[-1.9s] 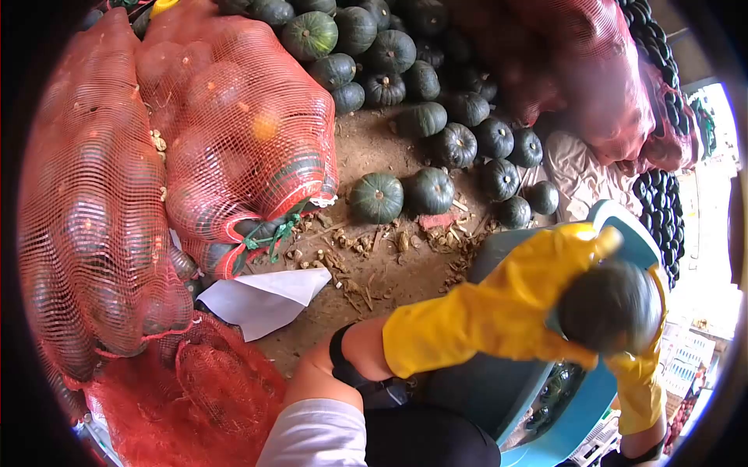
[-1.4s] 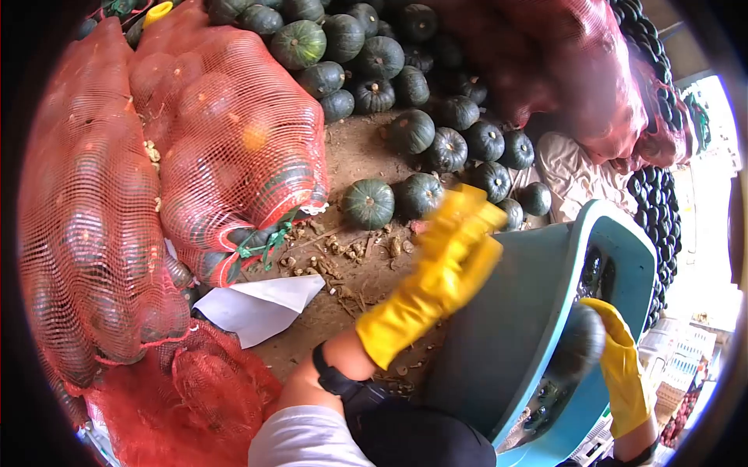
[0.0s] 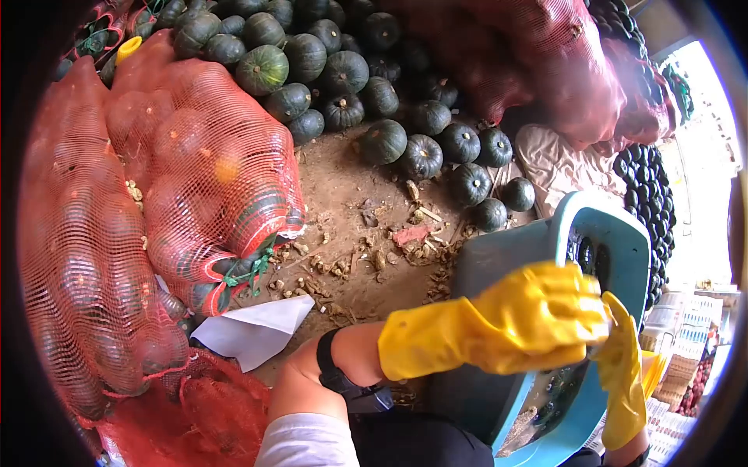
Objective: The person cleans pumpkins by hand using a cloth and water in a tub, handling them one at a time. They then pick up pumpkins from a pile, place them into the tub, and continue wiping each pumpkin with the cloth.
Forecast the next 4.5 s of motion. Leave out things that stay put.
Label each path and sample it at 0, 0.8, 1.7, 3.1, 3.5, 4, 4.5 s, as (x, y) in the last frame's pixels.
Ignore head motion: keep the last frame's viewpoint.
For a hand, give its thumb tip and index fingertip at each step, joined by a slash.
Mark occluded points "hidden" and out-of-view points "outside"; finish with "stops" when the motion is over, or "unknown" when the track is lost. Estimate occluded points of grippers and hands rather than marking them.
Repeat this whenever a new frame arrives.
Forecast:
dark green pumpkin: (383, 141) (616, 260) hidden hidden hidden hidden hidden
dark green pumpkin: (421, 156) (421, 156) (582, 196) hidden hidden hidden hidden
dark green pumpkin: (431, 118) (431, 118) (431, 118) (494, 185) (526, 171) (632, 262) (584, 267)
dark green pumpkin: (379, 97) (379, 97) (379, 97) (379, 97) (379, 97) (379, 97) (447, 118)
left hand: (572, 360)/(600, 334) (604, 314)/(636, 289) (607, 246)/(625, 159) (495, 205)/(474, 130) (539, 193)/(524, 111) (413, 114)/(380, 110) (450, 118)/(421, 94)
right hand: (627, 322)/(608, 295) (665, 287)/(645, 255) (644, 230)/(636, 205) (613, 172)/(587, 135) (628, 137)/(604, 91) (639, 279)/(631, 211) (623, 188)/(606, 176)

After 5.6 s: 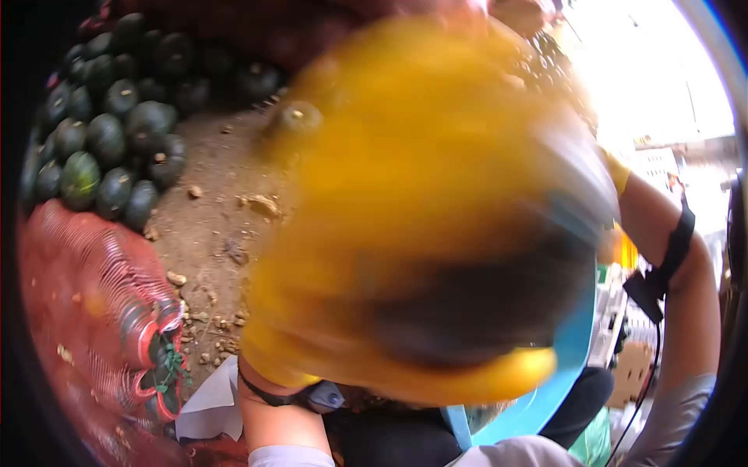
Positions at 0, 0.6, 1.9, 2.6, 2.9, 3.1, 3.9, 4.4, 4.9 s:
light green pumpkin: (79, 181) (79, 181) (153, 168) hidden hidden hidden hidden hidden hidden
dark green pumpkin: (113, 193) (113, 193) (113, 193) (113, 193) (288, 239) (331, 211) (489, 182) hidden hidden
dark green pumpkin: (140, 205) (140, 205) (140, 205) (140, 205) (140, 205) (140, 205) (172, 208) (259, 169) (479, 251)
left hand: (477, 230)/(471, 103) (324, 138)/(306, 99) (164, 169)/(138, 145) (301, 228)/(253, 182) (305, 242)/(275, 213) (337, 270)/(265, 130) (157, 179)/(162, 178) (165, 172)/(244, 91) (444, 194)/(480, 147)
right hand: (501, 133)/(483, 105) (499, 95)/(476, 102) (503, 111)/(481, 100) (503, 123)/(482, 94) (504, 104)/(482, 99) (498, 112)/(483, 105) (502, 115)/(485, 92) (505, 109)/(484, 101) (500, 107)/(480, 104)

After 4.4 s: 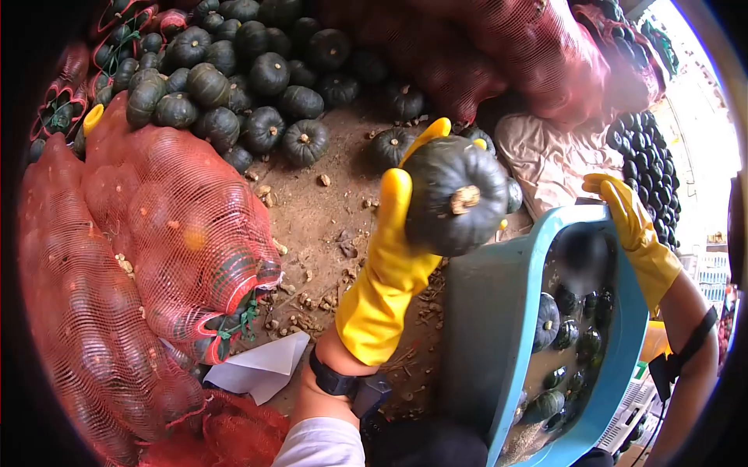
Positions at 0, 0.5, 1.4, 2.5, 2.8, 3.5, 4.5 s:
dark green pumpkin: (453, 195) (580, 296) hidden hidden hidden hidden hidden
dark green pumpkin: (395, 148) (395, 148) (580, 288) hidden hidden hidden hidden
left hand: (376, 166)/(436, 123) (570, 253)/(599, 230) (586, 277)/(610, 247) (494, 209)/(503, 197) (486, 215)/(491, 191) (504, 136)/(504, 117) (516, 178)/(520, 170)

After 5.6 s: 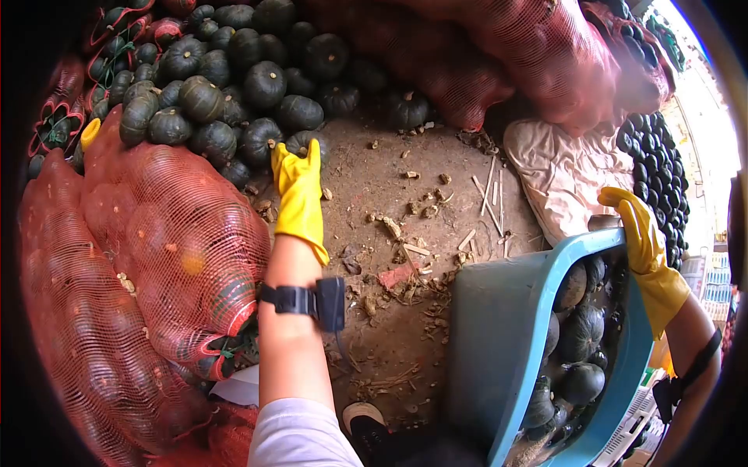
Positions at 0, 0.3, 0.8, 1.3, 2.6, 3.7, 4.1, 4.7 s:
blue plastic tub: (559, 350) (559, 350) (559, 350) (559, 350) (552, 409) (550, 371) stops
beige cloth: (528, 449) (528, 449) (528, 449) (528, 449) (528, 449) (583, 465) (588, 449) (562, 464)
grey-green pumpkin: (306, 151) (313, 156) (279, 350) hidden hidden hidden hidden hidden
left hand: (313, 137)/(278, 130) (332, 145)/(295, 138) (248, 336)/(301, 301) unknown

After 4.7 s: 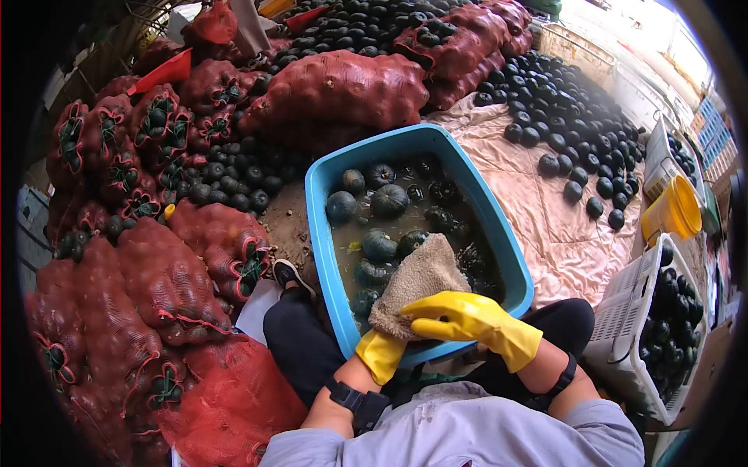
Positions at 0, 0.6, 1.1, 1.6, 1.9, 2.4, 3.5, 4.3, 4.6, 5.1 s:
beige cloth: (421, 283) (406, 306) (404, 308) (407, 309) (407, 308) (400, 306) (399, 310) (397, 309) (386, 312) (392, 311)
glossy dark green pumpkin: hidden hidden hidden hidden hidden hidden (410, 276) (407, 294) (406, 309) (400, 284)
left hand: (444, 298)/(451, 295) (418, 301)/(413, 280) (420, 309)/(415, 290) (414, 308)/(409, 292) (419, 310)/(413, 295) (423, 301)/(417, 287) (396, 278)/(424, 275) (403, 269)/(424, 259) (413, 287)/(411, 278) (408, 283)/(405, 268)
right hand: (419, 323)/(414, 303) (381, 176)/(388, 165) (315, 163)/(319, 164) (384, 220)/(378, 189) (392, 229)/(384, 211) (384, 235)/(387, 222) (395, 283)/(407, 261) (400, 290)/(406, 261) (398, 299)/(399, 276) (402, 281)/(406, 267)

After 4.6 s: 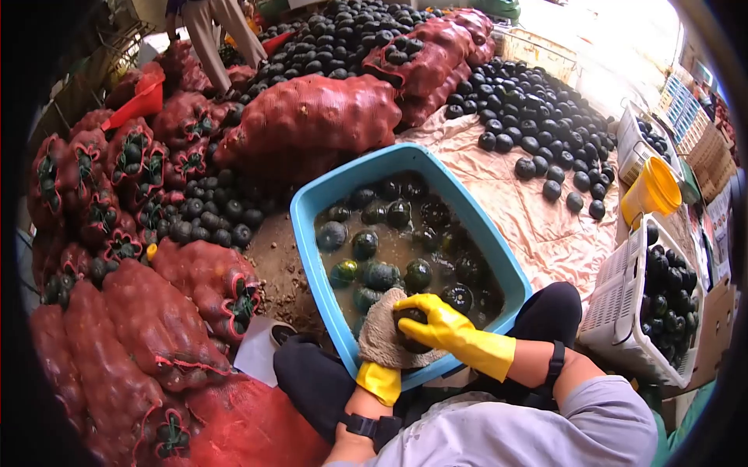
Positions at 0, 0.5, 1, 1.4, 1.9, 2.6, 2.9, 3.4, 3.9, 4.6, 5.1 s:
beige cloth: (390, 334) (394, 330) (385, 330) (381, 328) (386, 332) (385, 337) (383, 336) (381, 337) (379, 333) (387, 334) (375, 335)
glossy dark green pumpkin: (414, 328) (403, 305) (405, 310) (404, 313) (400, 307) (451, 287) hidden hidden hidden hidden hidden
glossy dark green pumpkin: (380, 276) (380, 276) (380, 276) (380, 276) (380, 276) (380, 276) (380, 276) (388, 297) (395, 317) (401, 308) (399, 323)
left hand: (418, 306)/(413, 298) (411, 302)/(406, 288) (422, 311)/(403, 285) (412, 308)/(396, 287) (420, 316)/(399, 290) (423, 322)/(393, 308) (421, 330)/(388, 303) (390, 316)/(375, 301) (379, 310)/(399, 293) (420, 323)/(403, 298) (391, 302)/(397, 292)
right hand: (404, 320)/(402, 297) (406, 302)/(406, 287) (409, 319)/(405, 285) (405, 329)/(400, 289) (399, 309)/(404, 279) (454, 268)/(434, 275) (382, 223)/(381, 212) (375, 304)/(367, 287) (387, 327)/(388, 295) (402, 312)/(406, 278) (398, 334)/(394, 297)

